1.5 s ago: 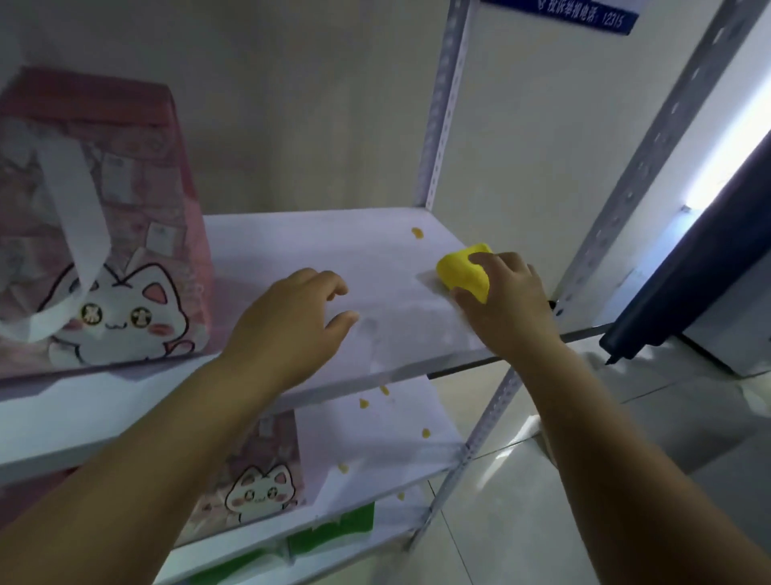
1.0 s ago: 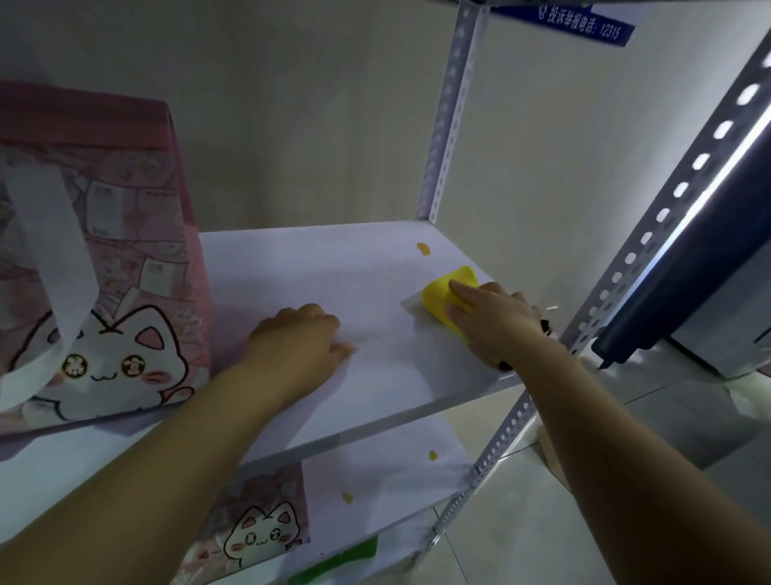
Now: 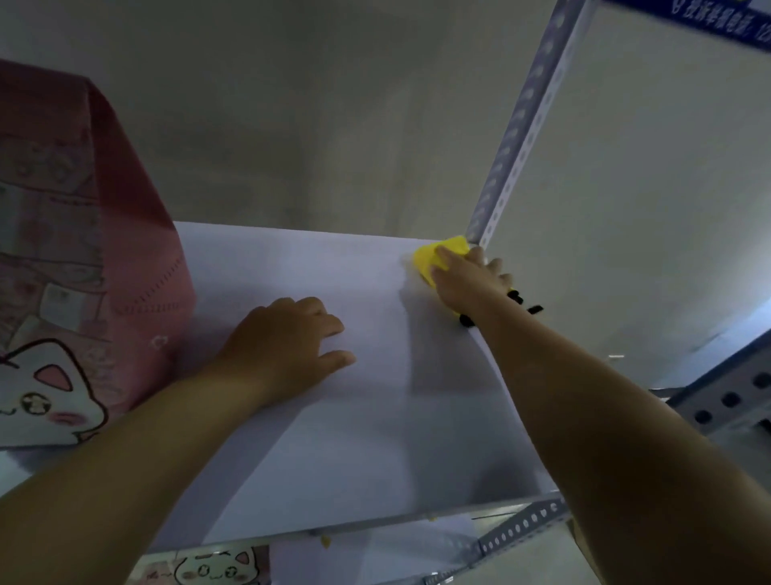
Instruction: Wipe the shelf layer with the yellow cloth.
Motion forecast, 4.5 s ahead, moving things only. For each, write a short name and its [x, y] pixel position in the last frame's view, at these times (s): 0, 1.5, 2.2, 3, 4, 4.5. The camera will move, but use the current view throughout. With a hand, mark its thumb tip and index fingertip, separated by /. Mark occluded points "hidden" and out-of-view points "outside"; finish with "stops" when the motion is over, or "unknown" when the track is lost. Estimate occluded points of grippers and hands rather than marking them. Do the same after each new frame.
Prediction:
yellow cloth with black trim: [446, 268] [470, 369] [417, 394] outside [421, 584] [373, 535]
left hand: [357, 349]/[348, 320] [313, 436]/[308, 394] [228, 510]/[234, 489] outside outside outside/[310, 578]
right hand: [437, 266]/[440, 255] [452, 373]/[467, 336] [398, 418]/[409, 373] outside/[376, 551] [428, 581]/[431, 544] [361, 543]/[365, 505]

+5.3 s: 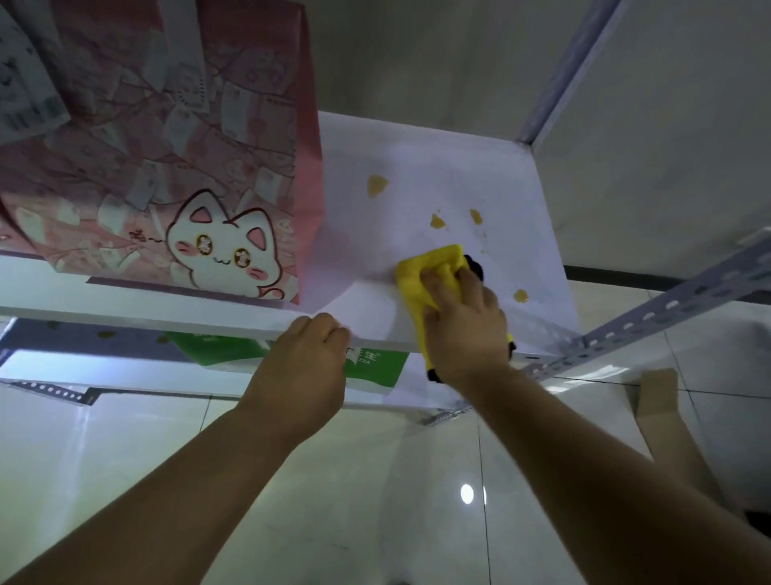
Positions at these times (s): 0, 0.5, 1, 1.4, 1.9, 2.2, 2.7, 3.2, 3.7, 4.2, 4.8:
yellow cloth with black trim: [440, 296] [517, 286] [494, 283] [476, 276] [434, 218] [422, 244] [427, 228] [370, 216] [398, 238] [443, 271] [448, 283]
left hand: [331, 355]/[348, 325] [370, 337]/[373, 325] [383, 315]/[383, 309] [384, 309]/[384, 306] [384, 292]/[371, 294] [384, 294]/[374, 289] [388, 293]/[377, 288] [389, 283]/[382, 274] [381, 299]/[382, 271] [381, 311]/[382, 285] [370, 337]/[372, 325]
right hand: [432, 305]/[428, 268] [506, 285]/[517, 250] [489, 278]/[491, 245] [469, 266]/[472, 232] [428, 214]/[424, 184] [424, 235]/[416, 204] [417, 221]/[414, 189] [367, 215]/[352, 186] [395, 249]/[375, 220] [430, 292]/[415, 258] [434, 298]/[426, 261]

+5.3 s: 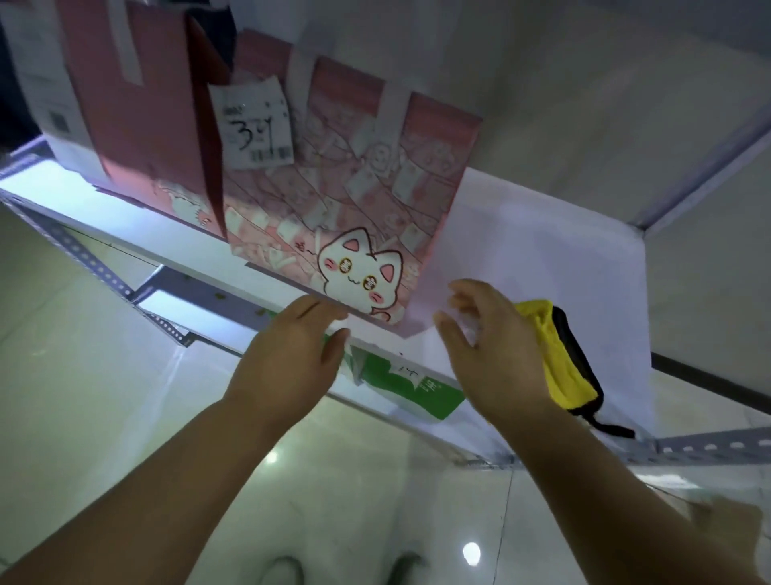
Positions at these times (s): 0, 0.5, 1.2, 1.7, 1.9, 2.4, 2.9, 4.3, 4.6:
pink patterned cat bag with label 39: [343, 193] [358, 196] [448, 172] [458, 165] stops
plain pink bag with long receipt: [133, 121] [133, 121] [133, 121] [133, 121] [133, 121] [133, 121] [151, 108] [258, 132] [258, 132]
left hand: [345, 332]/[347, 312] [269, 270]/[242, 209] [351, 248]/[339, 187] [337, 275]/[338, 234] [303, 283]/[304, 255] [116, 237]/[110, 203] [98, 171]/[70, 131] [213, 252]/[221, 228] [320, 311]/[326, 289]
right hand: [437, 313]/[447, 284] [410, 286]/[426, 273] [486, 261]/[508, 233] [472, 274]/[490, 249] [390, 269]/[400, 251] [223, 227]/[243, 202] [185, 190]/[210, 167] [311, 261]/[323, 247] [425, 336]/[433, 324]

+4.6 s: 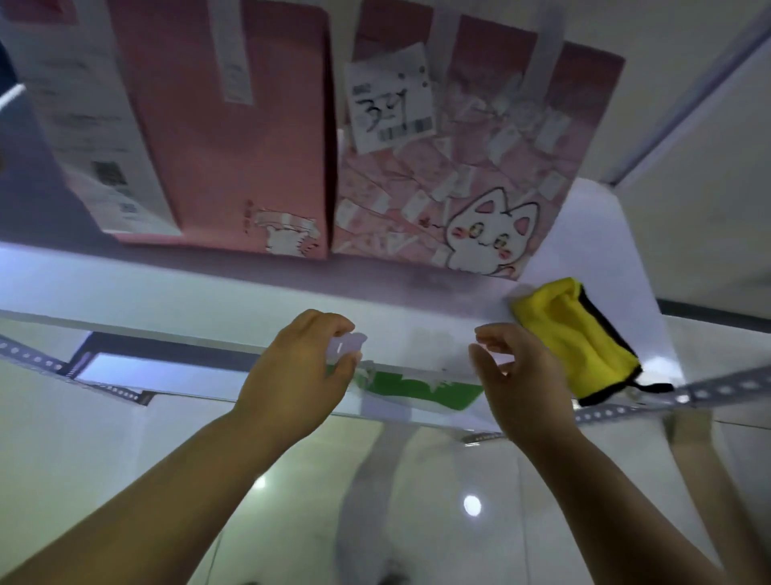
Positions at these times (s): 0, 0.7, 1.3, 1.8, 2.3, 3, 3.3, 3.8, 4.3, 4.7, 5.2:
yellow cloth with black trim: [578, 341] [538, 321] [359, 372] [157, 318] [79, 280] [86, 252] [123, 148] [94, 164] [54, 243] [81, 243] [143, 359]
left hand: [353, 349]/[351, 320] [446, 364]/[439, 339] [180, 440]/[185, 403] outside outside outside outside outside outside outside outside
right hand: [474, 347]/[476, 332] [539, 336]/[568, 289] [293, 415]/[311, 341] outside outside outside [12, 150]/outside outside outside outside outside

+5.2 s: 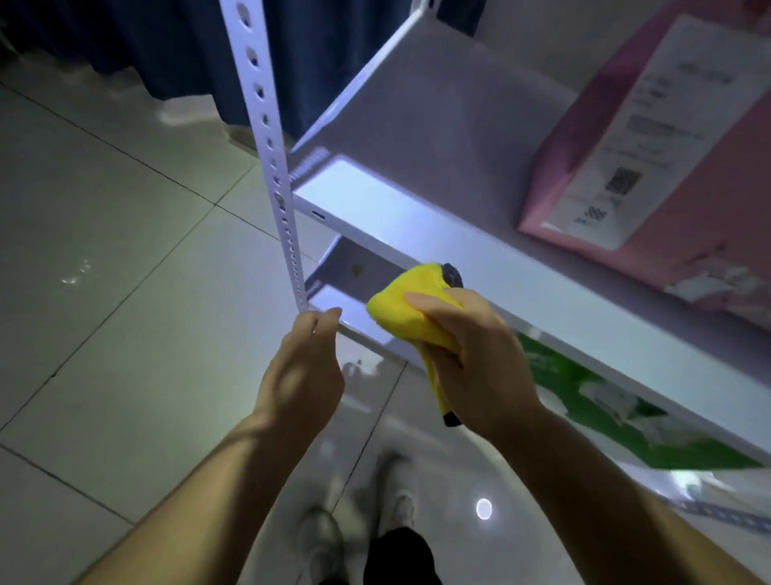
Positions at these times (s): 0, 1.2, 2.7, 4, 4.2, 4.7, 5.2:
yellow cloth with black trim: [416, 320] [428, 351] [396, 315] [432, 253] [389, 260] [357, 264] [349, 284]
left hand: [324, 356]/[334, 314] [354, 364]/[358, 352] [354, 318]/[356, 313] [356, 315]/[355, 312] [354, 317]/[352, 314] [357, 318]/[353, 314] [346, 323]/[347, 314]
right hand: [421, 335]/[398, 304] [429, 353]/[431, 332] [397, 330]/[387, 313] [425, 261]/[429, 239] [386, 272]/[380, 251] [356, 276]/[347, 259] [354, 296]/[340, 281]

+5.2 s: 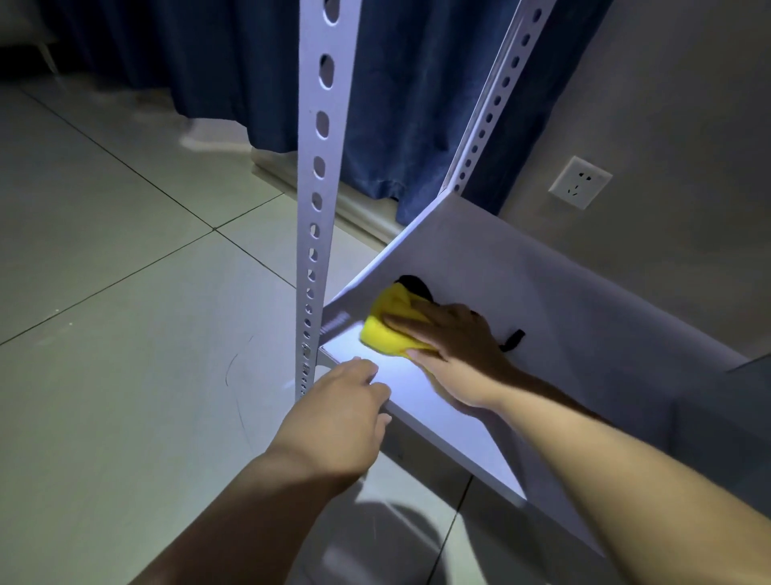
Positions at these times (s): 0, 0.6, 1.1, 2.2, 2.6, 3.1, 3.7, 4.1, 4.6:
yellow cloth with black trim: [400, 323] [490, 334] [496, 396] hidden hidden hidden hidden outside outside
left hand: [393, 396]/[393, 381] [412, 382]/[404, 378] [410, 425]/[402, 397] unknown
right hand: [407, 347]/[385, 316] [492, 359]/[481, 322] [503, 421]/[491, 375] unknown

